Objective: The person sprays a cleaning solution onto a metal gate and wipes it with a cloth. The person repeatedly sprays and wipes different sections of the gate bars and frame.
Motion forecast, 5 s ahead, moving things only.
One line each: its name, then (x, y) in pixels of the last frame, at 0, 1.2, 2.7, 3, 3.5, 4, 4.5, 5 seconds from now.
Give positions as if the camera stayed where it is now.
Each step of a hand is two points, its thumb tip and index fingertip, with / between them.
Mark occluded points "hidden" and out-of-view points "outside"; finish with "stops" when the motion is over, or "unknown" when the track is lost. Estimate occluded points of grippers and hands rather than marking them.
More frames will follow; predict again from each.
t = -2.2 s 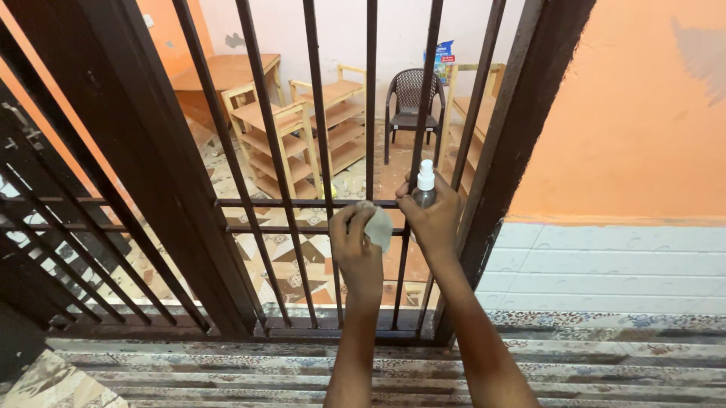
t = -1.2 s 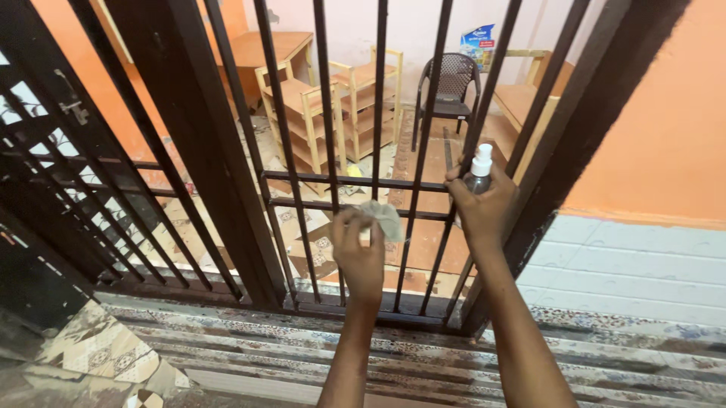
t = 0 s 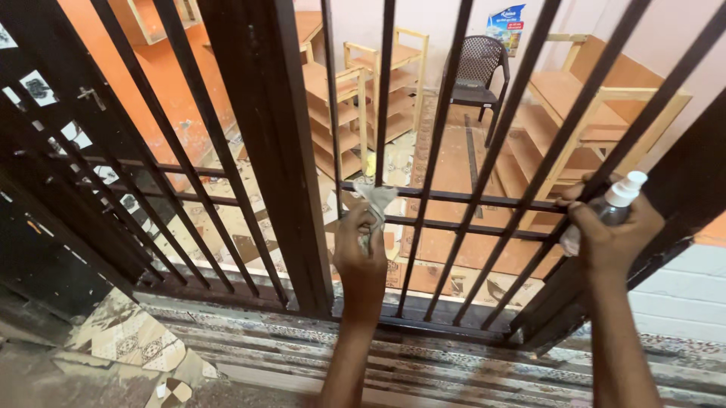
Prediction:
clear spray bottle with white nozzle: (607, 212) (626, 210) (603, 210) stops
grey-green cleaning cloth: (373, 205) (369, 345) (375, 320) (374, 331) (380, 287) (380, 210) (393, 201) (401, 168)
left hand: (376, 223)/(369, 203) (343, 317)/(355, 305) (379, 332)/(375, 314) (366, 316)/(360, 295) (365, 305)/(365, 275) (414, 250)/(399, 217) (407, 249)/(402, 225) (406, 219)/(406, 194)
right hand: (577, 199)/(589, 181) (602, 201)/(618, 183) (582, 205)/(596, 185) (583, 203)/(589, 185) (583, 201)/(590, 183) (590, 201)/(595, 181) (585, 200)/(596, 181) (582, 200)/(592, 183)

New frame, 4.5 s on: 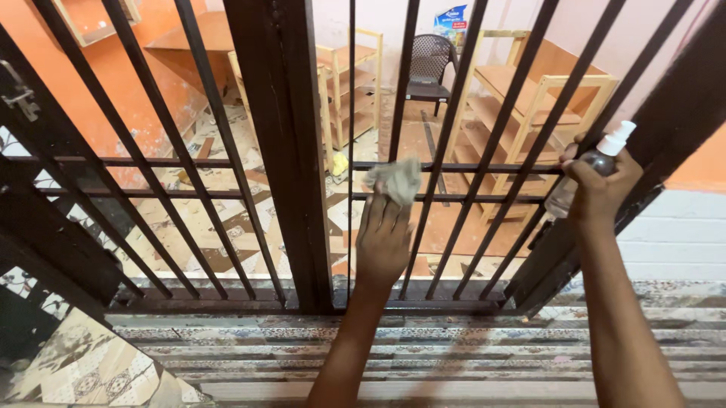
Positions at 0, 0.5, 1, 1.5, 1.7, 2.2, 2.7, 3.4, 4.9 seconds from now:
clear spray bottle with white nozzle: (592, 168) (589, 169) (590, 167) (590, 168) (589, 169) (584, 168) (587, 166) (587, 167) (414, 255)
grey-green cleaning cloth: (396, 180) (404, 145) (449, 141) (450, 176) (446, 180) (482, 165) (498, 170) (546, 169) (455, 321)
left hand: (414, 226)/(407, 203) (413, 195)/(410, 171) (452, 193)/(456, 167) (451, 217)/(450, 194) (453, 221)/(450, 198) (495, 216)/(494, 191) (505, 217)/(505, 195) (515, 192)/(536, 164) (435, 267)/(415, 228)
right hand: (573, 162)/(580, 144) (570, 162)/(577, 146) (571, 160)/(578, 142) (570, 160)/(578, 142) (571, 160)/(580, 144) (565, 159)/(574, 142) (568, 158)/(577, 142) (567, 161)/(576, 143) (456, 305)/(456, 290)

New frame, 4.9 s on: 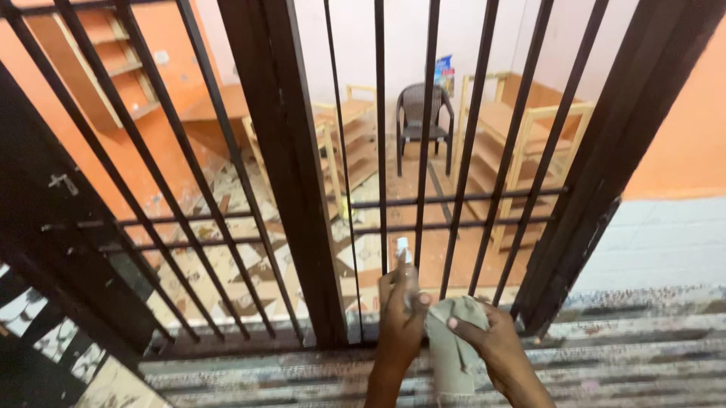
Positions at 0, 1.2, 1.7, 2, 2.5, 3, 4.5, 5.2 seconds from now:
clear spray bottle with white nozzle: (406, 278) (390, 229) (391, 229) (394, 228) (395, 220) (391, 222) stops
grey-green cleaning cloth: (454, 340) (527, 209) (495, 189) (489, 235) (489, 235) (453, 223) (419, 200) (450, 236)
left hand: (424, 285)/(406, 254) (402, 234)/(388, 206) (405, 232)/(389, 205) (406, 233)/(387, 206) (408, 227)/(389, 199) (404, 228)/(385, 199) (399, 228)/(380, 186) (400, 230)/(380, 189)
right hand: (452, 324)/(452, 311) (524, 237)/(527, 201) (497, 224)/(499, 186) (489, 260)/(490, 225) (486, 259)/(491, 226) (453, 256)/(455, 219) (418, 234)/(419, 197) (446, 260)/(456, 223)

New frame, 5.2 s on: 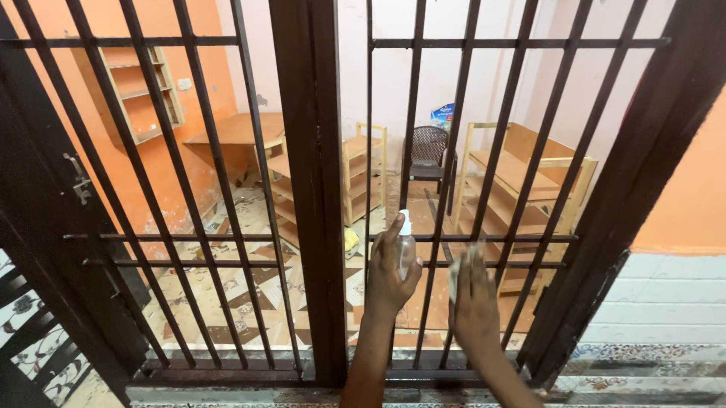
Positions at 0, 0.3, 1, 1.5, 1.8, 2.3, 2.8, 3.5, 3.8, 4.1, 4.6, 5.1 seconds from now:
grey-green cleaning cloth: (463, 267) (466, 236) (501, 243) (501, 248) (493, 284) (533, 250) (541, 242) (503, 245) (497, 255) (495, 223) (473, 260) (441, 290)
right hand: (457, 291)/(469, 254) (453, 256)/(478, 222) (485, 263)/(513, 232) (488, 267)/(514, 235) (484, 300)/(505, 268) (519, 270)/(546, 239) (523, 262)/(552, 232) (484, 262)/(510, 233) (481, 276)/(505, 246) (474, 249)/(492, 216) (450, 288)/(465, 256) (423, 314)/(433, 278)

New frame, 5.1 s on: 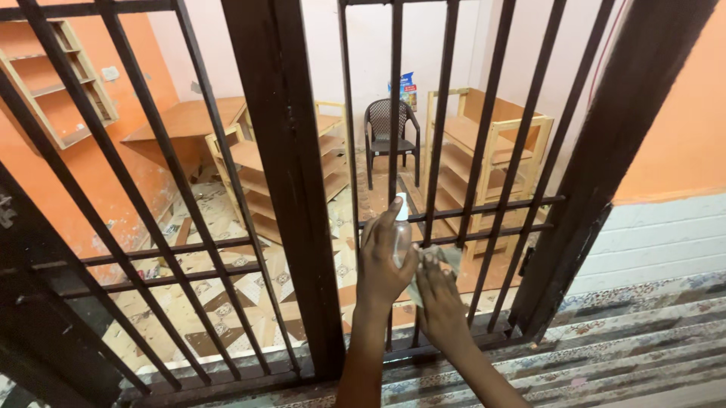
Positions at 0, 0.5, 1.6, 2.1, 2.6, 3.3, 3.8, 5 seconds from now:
grey-green cleaning cloth: (432, 270) (453, 235) (519, 203) (492, 194) (473, 212) (437, 212) (438, 252) (471, 250)
right hand: (417, 296)/(423, 259) (440, 260)/(457, 227) (501, 231)/(530, 195) (483, 230)/(502, 191) (457, 245)/(467, 211) (425, 250)/(426, 214) (452, 247)/(437, 230) (493, 241)/(484, 227)

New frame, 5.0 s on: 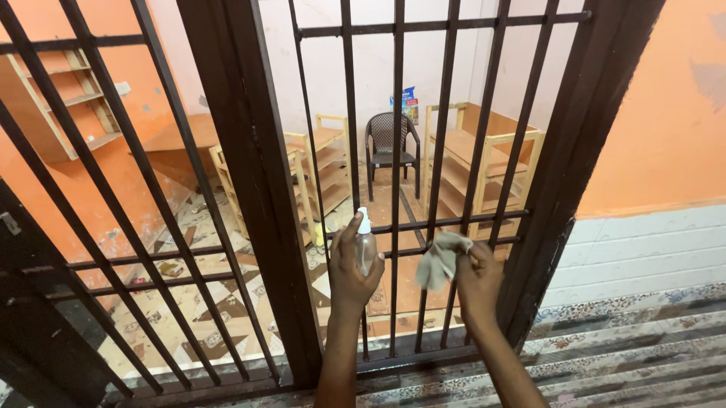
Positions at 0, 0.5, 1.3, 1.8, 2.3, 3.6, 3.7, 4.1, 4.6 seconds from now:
grey-green cleaning cloth: (441, 260) (433, 245) (468, 222) (473, 250) (488, 256) (416, 243) (406, 224) (409, 258) (426, 265)
left hand: (377, 254)/(359, 216) (379, 255)/(361, 216) (377, 256)/(358, 220) (380, 253)/(363, 215) (377, 253)/(358, 213) (368, 253)/(339, 213) (368, 252)/(334, 213) (370, 241)/(352, 230) (377, 248)/(362, 231)
right hand: (462, 251)/(454, 237) (432, 259)/(431, 247) (473, 230)/(473, 220) (477, 257)/(476, 246) (487, 265)/(488, 260) (418, 255)/(417, 244) (407, 241)/(408, 227) (406, 268)/(406, 262) (424, 273)/(424, 263)

